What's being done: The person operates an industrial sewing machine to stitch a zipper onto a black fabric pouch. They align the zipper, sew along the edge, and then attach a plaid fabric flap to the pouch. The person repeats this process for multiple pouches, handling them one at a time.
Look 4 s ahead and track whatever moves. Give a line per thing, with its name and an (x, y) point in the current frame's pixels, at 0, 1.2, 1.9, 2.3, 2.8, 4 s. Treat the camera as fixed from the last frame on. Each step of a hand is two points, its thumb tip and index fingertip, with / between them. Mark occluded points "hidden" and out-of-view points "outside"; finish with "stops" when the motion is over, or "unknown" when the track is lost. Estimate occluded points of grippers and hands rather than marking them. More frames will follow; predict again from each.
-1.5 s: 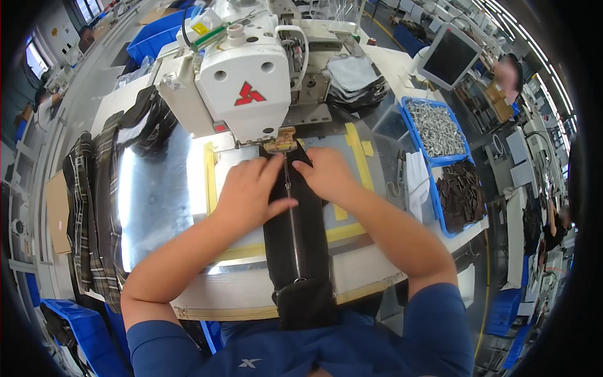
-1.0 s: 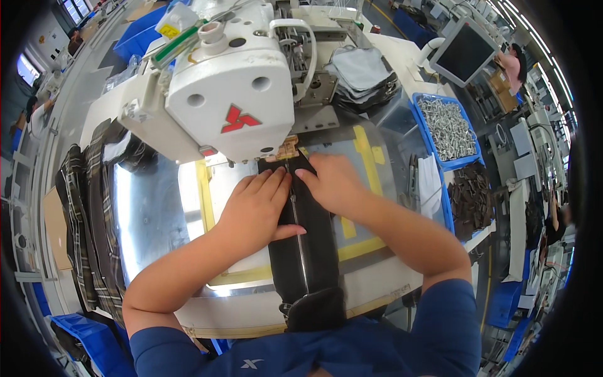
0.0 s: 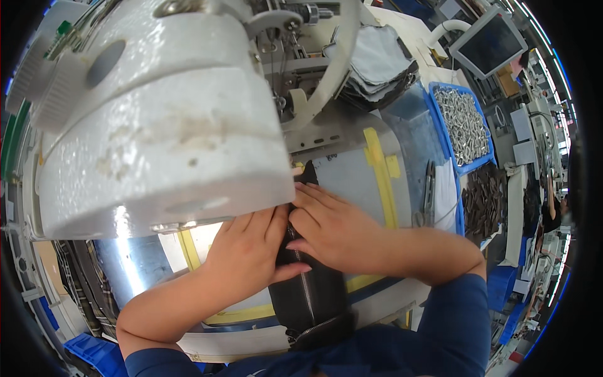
left hand: (301, 270)/(282, 204) (283, 262)/(271, 199) (291, 263)/(276, 201) (303, 267)/(290, 224) (303, 269)/(297, 233) (288, 256)/(278, 209)
right hand: (295, 247)/(294, 211) (469, 175)/(471, 175) (478, 163)/(477, 160) (303, 193)/(299, 183) (304, 214)/(296, 197) (302, 217)/(299, 206)

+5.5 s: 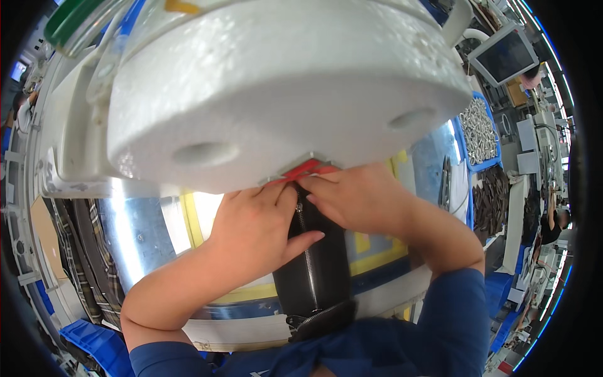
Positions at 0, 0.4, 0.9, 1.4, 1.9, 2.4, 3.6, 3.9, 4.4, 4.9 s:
black zippered pouch panel: (310, 256) (308, 255) (326, 250) (322, 245) (328, 250) (329, 249) (331, 254) (330, 254) (330, 252) (330, 248)
small metal ring: hidden hidden hidden hidden hidden (358, 171) (314, 174) hidden hidden hidden
left hand: (313, 240)/(289, 190) (308, 238)/(286, 187) (308, 249)/(302, 190) (312, 245)/(304, 191) (316, 246)/(317, 208) (317, 244)/(315, 201) (318, 243)/(315, 188) (321, 241)/(315, 186) stops
right hand: (317, 199)/(308, 180) (314, 205)/(304, 184) (337, 203)/(328, 187) (459, 130)/(459, 123) (472, 116)/(472, 116) (356, 180)/(346, 171) (324, 167)/(326, 162) (330, 168)/(326, 161) (335, 192)/(326, 172) (333, 186)/(325, 170)

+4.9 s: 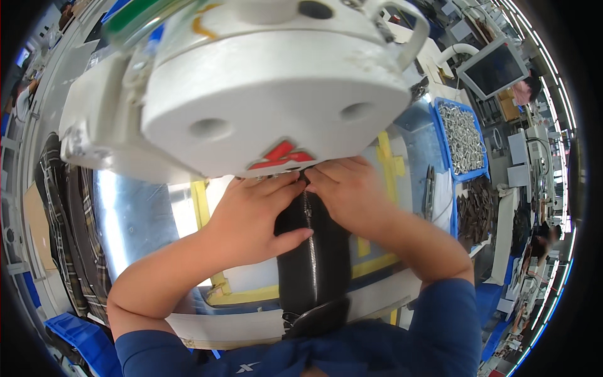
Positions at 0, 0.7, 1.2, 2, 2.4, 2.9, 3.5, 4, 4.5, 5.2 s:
black zippered pouch panel: (314, 248) (295, 253) (294, 254) (296, 264) (296, 263) (295, 263) (296, 264) (297, 250) (296, 246) (302, 299)
gray-backed fabric flap: (398, 66) (398, 66) (398, 66) (398, 66) (398, 66) (398, 66) (398, 66) (398, 66) (394, 65) (297, 252)
left hand: (302, 233)/(301, 185) (289, 223)/(277, 187) (292, 231)/(276, 182) (300, 252)/(272, 181) (298, 249)/(270, 179) (296, 246)/(274, 179) (293, 248)/(273, 177) (288, 260)/(265, 174) (290, 255)/(267, 171) (268, 224)/(265, 194)
right hand: (319, 189)/(312, 174) (302, 189)/(301, 185) (298, 197)/(299, 182) (290, 220)/(295, 178) (287, 216)/(293, 173) (288, 214)/(293, 175) (285, 226)/(295, 208) (402, 89)/(407, 86) (426, 73)/(426, 71) (310, 218)/(306, 202)

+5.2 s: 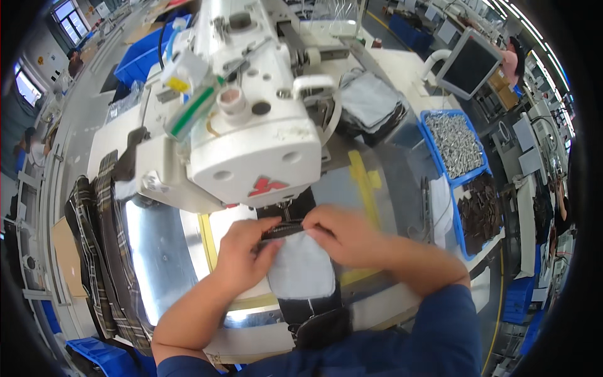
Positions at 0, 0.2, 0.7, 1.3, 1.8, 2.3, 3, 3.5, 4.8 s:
black zippered pouch panel: (310, 303) (310, 303) (310, 303) (310, 303) (310, 303) (310, 303) (310, 303) (310, 303) (308, 271)
gray-backed fabric flap: (301, 264) (301, 263) (300, 266) (300, 269) (299, 270) (298, 271) (293, 259) (290, 240) (285, 235)
left hand: (279, 246)/(274, 221) (275, 245)/(273, 228) (284, 256)/(283, 241) (283, 254)/(283, 246) (285, 253)/(285, 247) (284, 253)/(284, 248) (272, 232)/(269, 228) (254, 209)/(254, 198) (257, 203)/(252, 192)
right hand: (311, 237)/(307, 224) (306, 242)/(303, 228) (308, 248)/(305, 243) (303, 252)/(300, 242) (300, 251)/(296, 243) (301, 250)/(299, 244) (297, 228)/(300, 225) (292, 191)/(301, 191) (300, 190)/(299, 188)

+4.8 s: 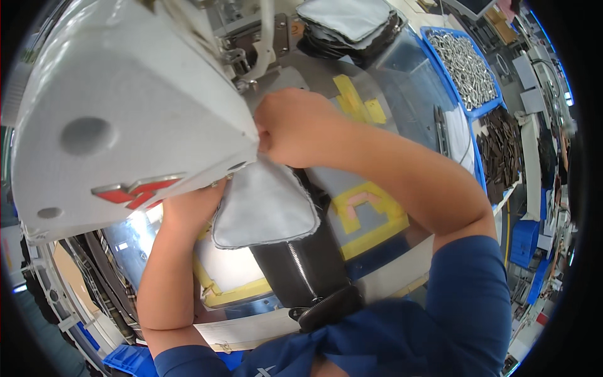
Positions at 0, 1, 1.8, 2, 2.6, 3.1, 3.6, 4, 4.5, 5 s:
black zippered pouch panel: (297, 260) (296, 255) (296, 255) (296, 252) (303, 263) (293, 265) (295, 259) (293, 261) (307, 259) (298, 244)
gray-backed fabric flap: (264, 205) (279, 201) (279, 200) (276, 199) (286, 197) (269, 195) (266, 198) (262, 202) (271, 189) (280, 194)
left hand: (226, 167)/(217, 154) (231, 168)/(227, 148) (226, 184)/(221, 172) (236, 234)/(219, 204) (290, 251)/(276, 213) (276, 257)/(269, 219) (275, 266)/(276, 219) (273, 269)/(275, 220) (292, 274)/(300, 224) (316, 309)/(332, 287)
right hand: (274, 141)/(274, 136) (274, 133)/(285, 130) (272, 138)/(281, 133) (278, 135)/(286, 130) (287, 137)/(283, 133) (269, 145)/(254, 135) (276, 143)/(266, 138) (267, 146)/(252, 134) (286, 130)/(286, 126) (289, 141)/(294, 126)

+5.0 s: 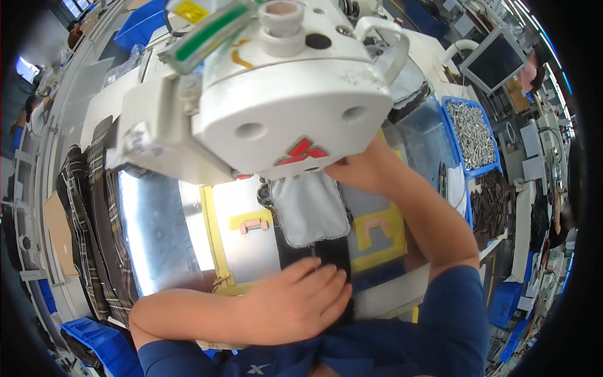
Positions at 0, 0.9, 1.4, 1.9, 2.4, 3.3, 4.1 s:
black zippered pouch panel: (314, 253) (406, 238) (476, 292) (442, 298) hidden hidden hidden
gray-backed fabric flap: (308, 207) (491, 179) (523, 256) hidden hidden hidden hidden
plaid-lined black zipper panel: hidden hidden hidden hidden (79, 229) (109, 269) (330, 224)
left hand: (323, 309)/(343, 288) (297, 338)/(316, 327) (412, 335)/(427, 327) (319, 282)/(320, 267) (109, 242)/(99, 242) (102, 253)/(106, 238) (317, 226)/(310, 173)
right hand: (327, 166)/(333, 156) (502, 196)/(503, 183) (535, 258)/(537, 259) (488, 220)/(490, 217) (427, 222)/(428, 221) (397, 240)/(400, 237) (342, 293)/(331, 264)

